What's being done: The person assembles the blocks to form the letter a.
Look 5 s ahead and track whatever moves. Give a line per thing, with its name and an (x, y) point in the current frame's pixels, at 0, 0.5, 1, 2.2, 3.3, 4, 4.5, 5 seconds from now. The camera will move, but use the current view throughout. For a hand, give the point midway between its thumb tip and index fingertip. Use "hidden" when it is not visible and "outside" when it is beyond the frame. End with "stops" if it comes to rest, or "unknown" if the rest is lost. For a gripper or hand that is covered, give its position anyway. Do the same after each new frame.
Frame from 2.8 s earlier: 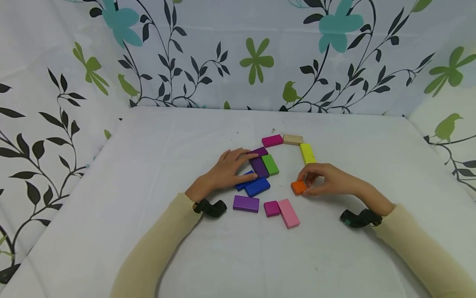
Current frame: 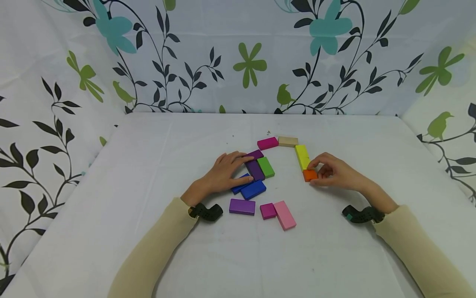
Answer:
green rectangular block: (266, 167) (266, 167) (266, 167) (267, 169) (270, 175) (274, 177) (278, 178) (280, 178)
left hand: (248, 168) (249, 164) (252, 161) (261, 166) (267, 173) (269, 175) (271, 177) (274, 178)

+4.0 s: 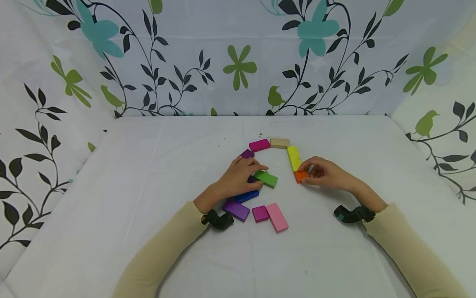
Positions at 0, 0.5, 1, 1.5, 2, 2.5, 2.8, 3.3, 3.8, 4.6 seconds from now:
green rectangular block: (266, 179) (269, 180) (272, 180) (277, 179) (282, 178) stops
left hand: (261, 177) (263, 179) (265, 180) (271, 178) (275, 178) (277, 177) (277, 176) (269, 175) (253, 169) (241, 157)

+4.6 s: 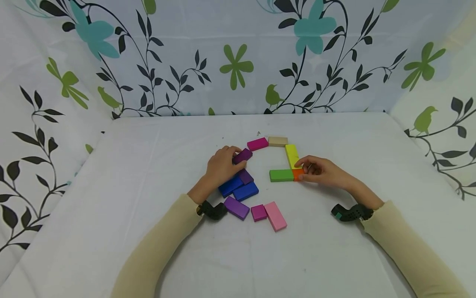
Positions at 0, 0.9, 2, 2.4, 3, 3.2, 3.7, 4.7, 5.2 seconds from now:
plum purple rectangular block: (242, 156) (244, 163) (254, 171) (256, 175) (258, 178) stops
dark violet rectangular block: (245, 177) (248, 181) (252, 186) (253, 191) (254, 193) (254, 193) (254, 193) (254, 193) (253, 198)
blue rectangular block: (245, 191) (249, 195) (249, 197) (248, 201) (248, 204) (248, 204) (248, 204) (248, 204) (247, 210)
blue rectangular block: (231, 186) (228, 192) (226, 198) (224, 201) hidden hidden hidden (232, 191) (232, 191)
light purple rectangular block: (237, 208) (236, 208) (236, 208) (235, 210) (234, 212) (234, 212) (234, 212) (234, 212) (232, 221)
small magenta square block: (259, 213) (259, 213) (259, 213) (259, 218) (259, 221) (259, 221) (259, 221) (259, 221) (260, 225)
left hand: (239, 157) (241, 163) (249, 170) (250, 175) (253, 178) (253, 178) (252, 177) (242, 188) (243, 196)

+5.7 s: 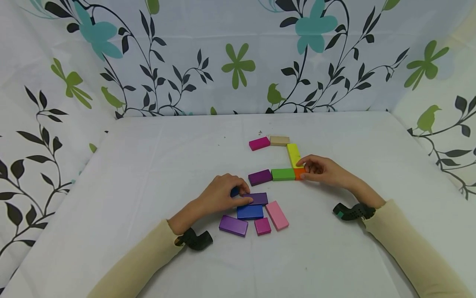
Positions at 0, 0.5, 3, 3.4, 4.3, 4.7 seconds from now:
dark violet rectangular block: (256, 199) (255, 200) (241, 195) stops
left hand: (246, 198) (248, 200) (241, 189) (240, 193) stops

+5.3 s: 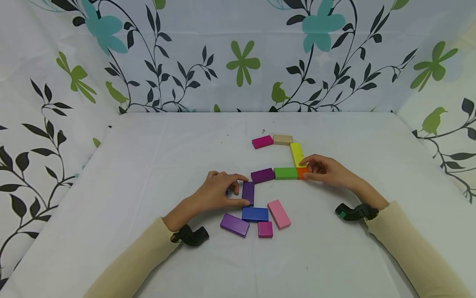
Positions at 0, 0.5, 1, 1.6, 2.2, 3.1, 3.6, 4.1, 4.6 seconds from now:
blue rectangular block: (255, 214) (255, 214) (255, 214) (259, 215) (266, 215) stops
left hand: (244, 192) (242, 193) (250, 215) (256, 215) (263, 216) (261, 215) (260, 215) (256, 202) (248, 190)

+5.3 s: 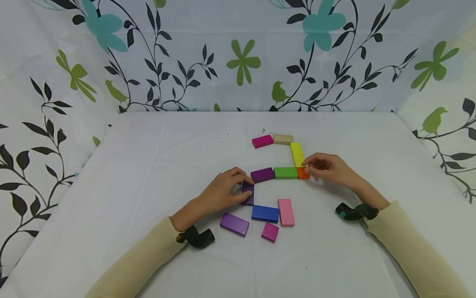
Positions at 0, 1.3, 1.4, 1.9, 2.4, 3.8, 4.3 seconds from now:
light pink rectangular block: (286, 212) (286, 212) (286, 212) (289, 218) (293, 221) (293, 211) (293, 214)
right hand: (301, 169) (283, 202) (282, 203) (284, 213) (289, 219) (292, 212) (291, 215)

